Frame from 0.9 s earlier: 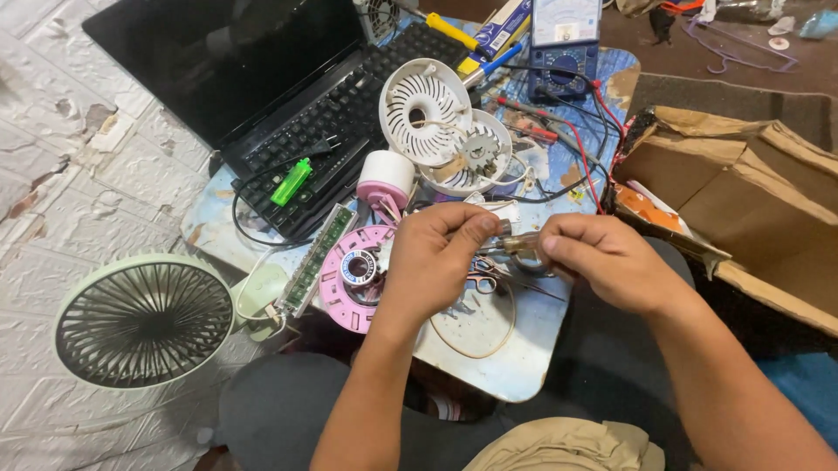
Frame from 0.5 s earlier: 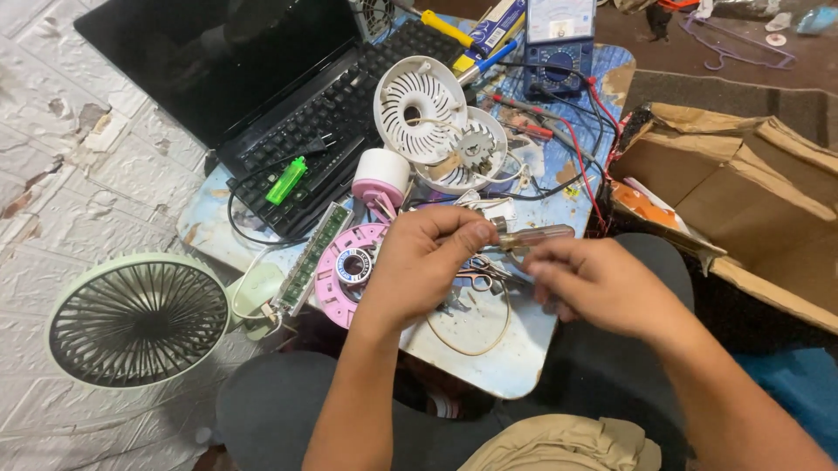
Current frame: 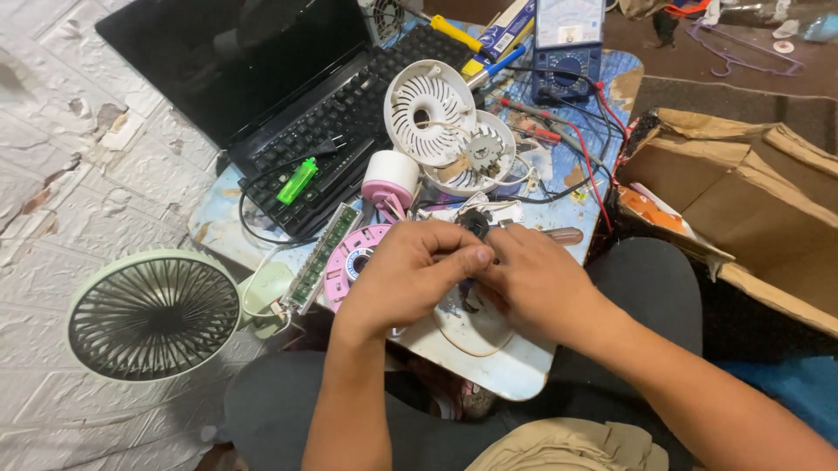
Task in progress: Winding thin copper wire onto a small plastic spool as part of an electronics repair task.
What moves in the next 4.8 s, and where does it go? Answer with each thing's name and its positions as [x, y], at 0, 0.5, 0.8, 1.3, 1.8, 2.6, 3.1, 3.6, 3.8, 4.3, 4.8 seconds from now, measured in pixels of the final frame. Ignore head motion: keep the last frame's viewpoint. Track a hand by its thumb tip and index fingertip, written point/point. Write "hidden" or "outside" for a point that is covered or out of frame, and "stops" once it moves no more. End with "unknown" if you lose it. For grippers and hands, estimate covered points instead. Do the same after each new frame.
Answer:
small metal scissors: hidden hidden hidden [485, 202] [511, 199] [516, 199] [506, 241] [507, 262] [496, 274] stops
left hand: [486, 251]/[493, 264] [466, 215]/[478, 226] [450, 198]/[465, 209] [416, 175]/[443, 192] [385, 173]/[409, 191] [457, 190]/[472, 194] [474, 200]/[481, 211] [447, 183]/[473, 188] [451, 183]/[475, 192] stops
right hand: [485, 282]/[488, 275] [474, 282]/[479, 275] [478, 258]/[481, 252] [494, 221]/[481, 195] [530, 226]/[500, 185] [554, 212]/[531, 195] [539, 212]/[512, 199] [521, 306]/[493, 255] [515, 306]/[482, 273] [507, 285]/[468, 266] [517, 285]/[468, 269]

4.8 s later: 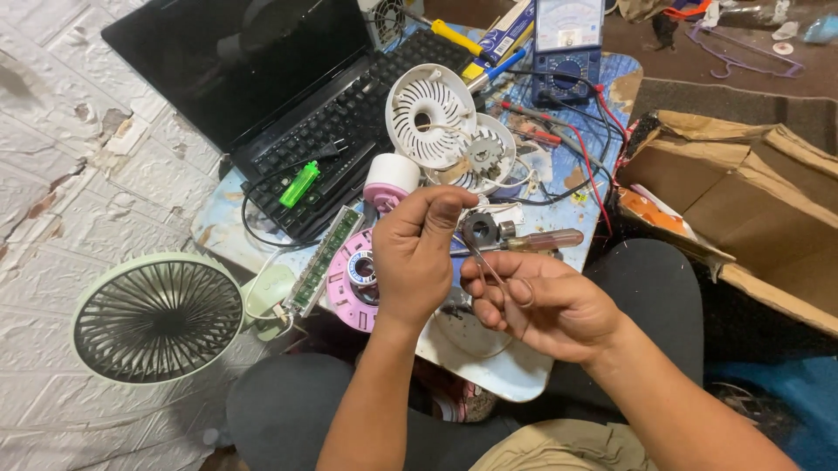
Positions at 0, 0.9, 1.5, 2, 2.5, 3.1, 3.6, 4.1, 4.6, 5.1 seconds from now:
small spool of copper wire: [363, 268] [363, 268] [363, 268] [363, 268] [363, 268] [417, 223] [401, 178] [393, 184] [393, 199] [425, 190]
small metal scissors: [490, 277] [507, 276] [482, 315] stops
left hand: [451, 189]/[473, 199] [382, 180]/[424, 184] [363, 201]/[391, 177] [380, 224]/[373, 170] [369, 290]/[361, 267] [417, 248]/[421, 207] [419, 202]/[400, 156] [382, 203]/[396, 168] [376, 213]/[405, 177] [431, 209]/[416, 161]
right hand: [517, 287]/[468, 271] [523, 310]/[511, 267] [481, 288]/[466, 272] [460, 218]/[438, 219] [571, 127]/[556, 125] [472, 171]/[415, 158] [451, 224]/[431, 224] [460, 199]/[451, 142] [442, 222]/[421, 206] [460, 267]/[442, 253]

